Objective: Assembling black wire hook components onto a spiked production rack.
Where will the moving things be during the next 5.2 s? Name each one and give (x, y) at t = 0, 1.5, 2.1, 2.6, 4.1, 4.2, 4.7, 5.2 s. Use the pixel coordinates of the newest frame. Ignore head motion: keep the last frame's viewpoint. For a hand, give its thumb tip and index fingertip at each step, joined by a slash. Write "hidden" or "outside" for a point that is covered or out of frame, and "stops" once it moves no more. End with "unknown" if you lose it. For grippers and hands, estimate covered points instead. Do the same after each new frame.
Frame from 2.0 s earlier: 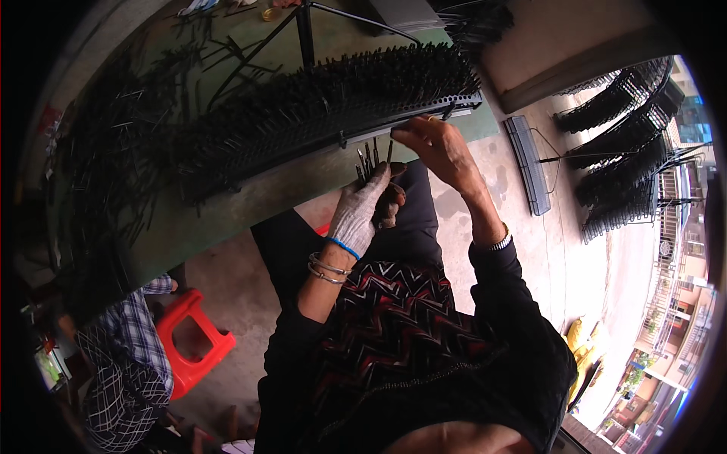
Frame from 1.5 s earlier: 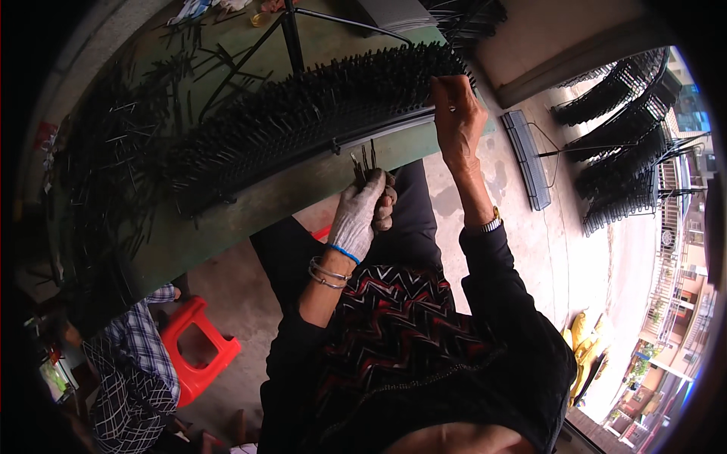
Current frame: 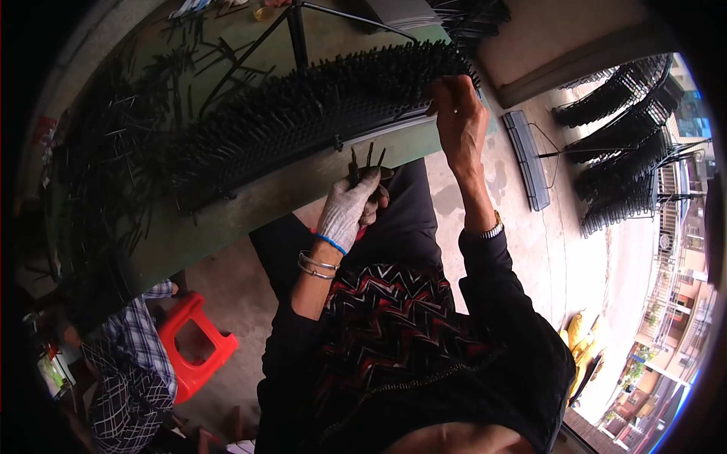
small bunch of black rods: (365, 166) (365, 169) (362, 170) (350, 153) (358, 167) (358, 167) (343, 165) (353, 172)
left hand: (377, 171)/(386, 178) (376, 165)/(395, 177) (379, 168)/(395, 173) (365, 145)/(375, 146) (368, 169)/(379, 174) (368, 168)/(380, 173) (353, 159)/(368, 159) (365, 169)/(382, 168)
right hand: (437, 85)/(436, 85) (386, 153)/(386, 148) (395, 144)/(391, 147) (409, 79)/(407, 74) (366, 143)/(367, 146) (367, 141)/(367, 145) (389, 93)/(383, 92) (368, 64)/(365, 58)

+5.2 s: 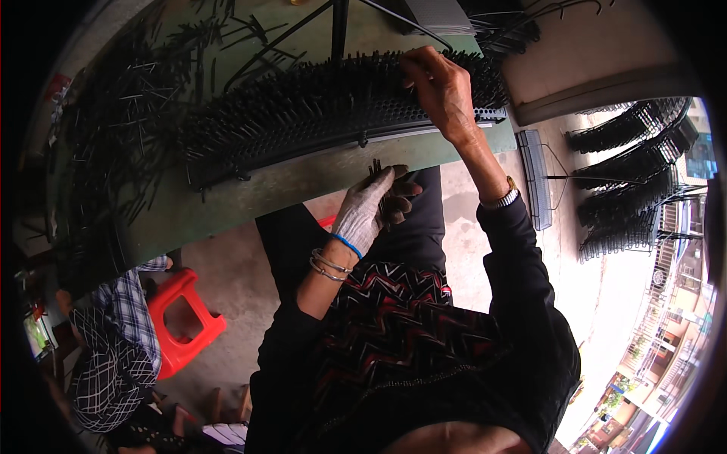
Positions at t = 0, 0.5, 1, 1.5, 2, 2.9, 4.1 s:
left hand: (388, 168)/(403, 170) (386, 169)/(404, 171) (386, 171)/(403, 173) (389, 173)/(405, 175) (388, 171)/(405, 178) (394, 170)/(413, 177) (398, 175)/(417, 180)
right hand: (408, 65)/(406, 59) (407, 63)/(405, 56) (406, 70)/(397, 58) (399, 72)/(392, 63) (392, 85)/(389, 77) (392, 161)/(386, 158) (415, 88)/(413, 76)

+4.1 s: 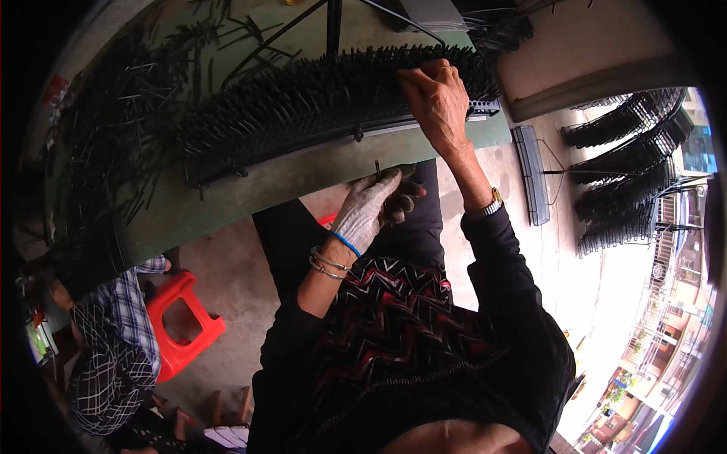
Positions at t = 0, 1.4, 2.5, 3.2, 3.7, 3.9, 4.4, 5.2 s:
left hand: (393, 167)/(412, 172) (385, 175)/(401, 178) (168, 83)/(131, 119) (180, 116)/(165, 109) (192, 113)/(159, 109) (191, 106)/(166, 99) (198, 140)/(180, 111) (197, 146)/(183, 116)
right hand: (408, 81)/(406, 70) (431, 94)/(429, 82) (334, 200)/(327, 198) (315, 194)/(311, 196) (310, 206)/(306, 204) (309, 208)/(304, 204) (311, 207)/(304, 203) (306, 210)/(298, 205)

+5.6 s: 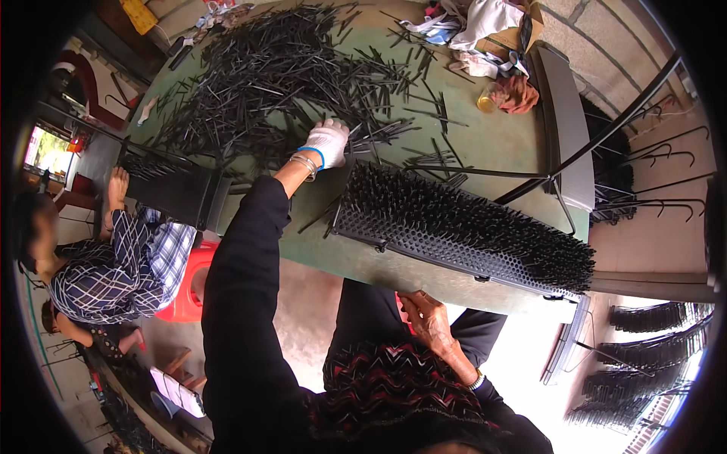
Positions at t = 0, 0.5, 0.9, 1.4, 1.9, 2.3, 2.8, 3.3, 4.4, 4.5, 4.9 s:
large bunch of black rods: (352, 134) (355, 115) (297, 107) (304, 113) (318, 138) (315, 146) (274, 121) (280, 129) (313, 136) (305, 135) (283, 135)
left hand: (339, 158)/(339, 135) (338, 132)/(334, 119) (311, 103)/(302, 97) (321, 118)/(314, 110) (302, 114)/(311, 115) (308, 121)/(310, 119) (288, 116)/(285, 118) (296, 135)/(289, 129) (307, 127)/(323, 135) (309, 141)/(319, 134) (304, 142)/(297, 139)
right hand: (406, 302)/(402, 294) (398, 306)/(398, 300) (353, 208)/(344, 192) (326, 167)/(342, 130) (328, 160)/(335, 132) (321, 162)/(332, 131) (322, 231)/(320, 221) (275, 159)/(317, 116) (328, 176)/(340, 134) (324, 179)/(339, 139) (320, 182)/(326, 139)

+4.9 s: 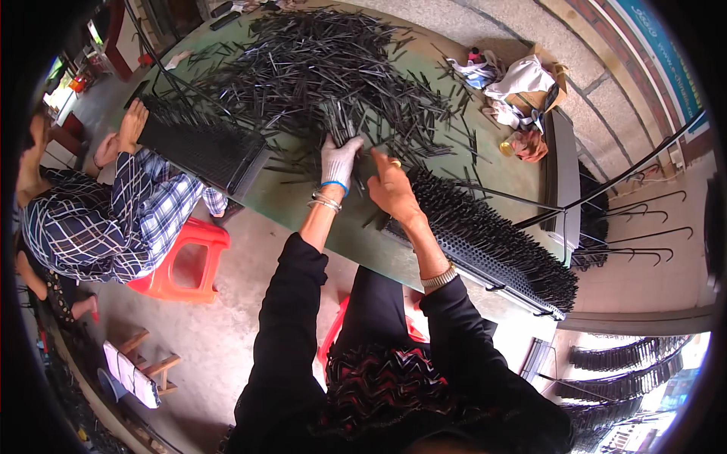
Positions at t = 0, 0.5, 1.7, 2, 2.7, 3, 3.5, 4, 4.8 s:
large bunch of black rods: (341, 125) (378, 158) (363, 150) (365, 168) (327, 168) (336, 162) (353, 153) (338, 159) (323, 158)
left hand: (361, 138)/(353, 133) (381, 180)/(374, 166) (375, 142)/(375, 147) (362, 148)/(363, 149) (318, 152)/(317, 153) (326, 143)/(328, 144) (355, 126)/(362, 128) (351, 162)/(333, 142) (316, 135)/(323, 134)
right hand: (368, 179)/(383, 141) (357, 162)/(377, 149) (364, 126)/(389, 101) (392, 112)/(402, 98) (338, 160)/(341, 149) (341, 155)/(346, 149) (360, 144)/(361, 141) (350, 138)/(346, 140) (389, 137)/(378, 135)

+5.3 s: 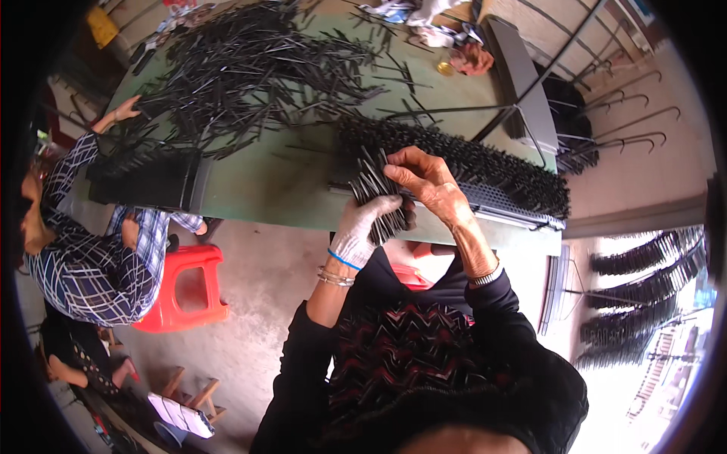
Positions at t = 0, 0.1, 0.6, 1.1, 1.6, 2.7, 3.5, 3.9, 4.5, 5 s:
large bunch of black rods: (378, 193) (396, 204) (422, 219) (433, 233) (443, 237) (450, 236) (452, 242) (456, 243) (464, 240) (455, 230)
left hand: (394, 197)/(401, 192) (411, 207)/(418, 203) (436, 220)/(439, 214) (448, 241)/(448, 232) (457, 243)/(461, 239) (465, 243)/(465, 245) (470, 251)/(473, 247) (472, 248)/(472, 250) (480, 248)/(479, 248) (472, 232)/(472, 230)
right hand: (390, 165)/(388, 163) (407, 180)/(406, 180) (445, 190)/(440, 186) (456, 201)/(450, 197) (483, 219)/(482, 219) (515, 173)/(515, 170) (497, 177)/(496, 170) (495, 178)/(496, 168) (487, 218)/(489, 226) (502, 213)/(501, 212)

